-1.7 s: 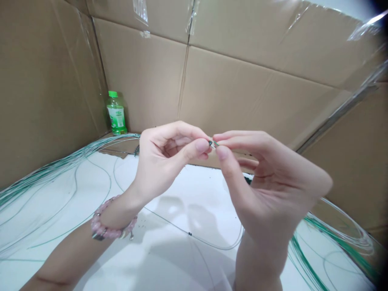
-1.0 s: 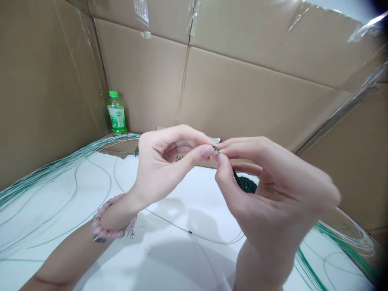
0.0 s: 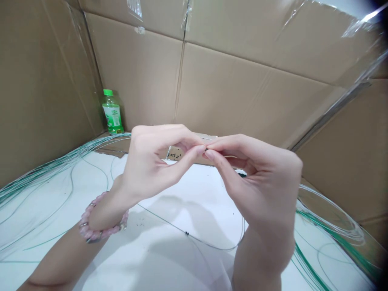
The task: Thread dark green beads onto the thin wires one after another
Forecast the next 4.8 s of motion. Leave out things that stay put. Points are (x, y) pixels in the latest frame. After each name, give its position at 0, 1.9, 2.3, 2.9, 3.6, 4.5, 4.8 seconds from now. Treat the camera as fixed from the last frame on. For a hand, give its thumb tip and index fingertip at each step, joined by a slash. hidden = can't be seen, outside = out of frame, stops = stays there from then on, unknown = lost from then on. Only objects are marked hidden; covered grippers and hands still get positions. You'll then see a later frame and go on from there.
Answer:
thin wire strand with dark green beads: (187, 234) (295, 273) (247, 252) (183, 244) (177, 241) (181, 237) (181, 237)
right hand: (212, 154)/(204, 155) (358, 144)/(367, 158) (292, 140)/(298, 149) (209, 159)/(208, 156) (211, 157)/(204, 156) (207, 156)/(196, 155) (206, 157)/(198, 153)

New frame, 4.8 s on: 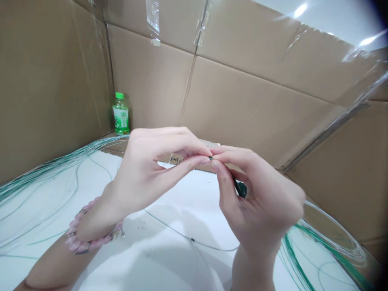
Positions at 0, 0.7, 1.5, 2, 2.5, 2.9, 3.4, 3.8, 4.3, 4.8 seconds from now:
thin wire strand with dark green beads: (193, 240) (192, 242) (193, 241) (192, 240) (191, 243) (189, 240) (188, 240) (187, 253) (173, 256) (145, 211)
small dark green bead: hidden hidden (212, 149) (213, 153) (215, 157) hidden hidden hidden hidden hidden
left hand: (206, 160)/(219, 164) (215, 150)/(215, 155) (212, 149)/(212, 153) (210, 152)/(213, 155) (210, 157)/(219, 160) (210, 155)/(215, 159) (208, 151)/(211, 158) (206, 164)/(210, 155) (156, 233)/(152, 243) unknown
right hand: (216, 166)/(211, 162) (211, 160)/(217, 157) (216, 161)/(214, 163) (220, 159)/(215, 162) (219, 162)/(223, 160) (212, 164)/(213, 160) (212, 162)/(209, 160) (245, 138)/(242, 141) (313, 213)/(304, 211) (266, 246)/(261, 246)

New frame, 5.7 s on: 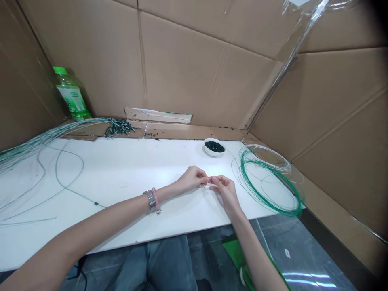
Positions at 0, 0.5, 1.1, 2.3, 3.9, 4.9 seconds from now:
thin wire strand with dark green beads: (97, 204) (104, 198) (110, 199) (93, 194) (103, 205) (105, 198)
left hand: (212, 179)/(208, 184) (203, 178)/(198, 181) (97, 197)/(105, 191) (105, 183)/(103, 183) (199, 166)/(196, 172) (199, 158)/(202, 170)
right hand: (212, 175)/(210, 174) (213, 176)/(212, 177) (112, 204)/(121, 196) (209, 173)/(208, 167) (196, 162)/(195, 164) (202, 155)/(201, 156)

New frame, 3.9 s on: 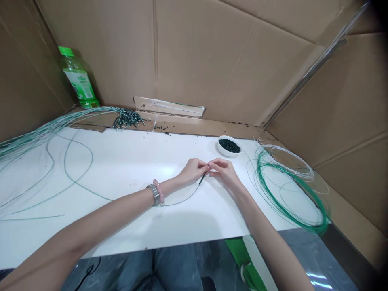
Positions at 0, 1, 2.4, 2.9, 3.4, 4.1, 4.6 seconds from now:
thin wire strand with dark green beads: (112, 200) (113, 195) (62, 125) outside (47, 129) (53, 127) (53, 127)
left hand: (212, 167)/(208, 172) (213, 159)/(214, 171) outside unknown
right hand: (209, 162)/(206, 163) (216, 155)/(214, 155) unknown

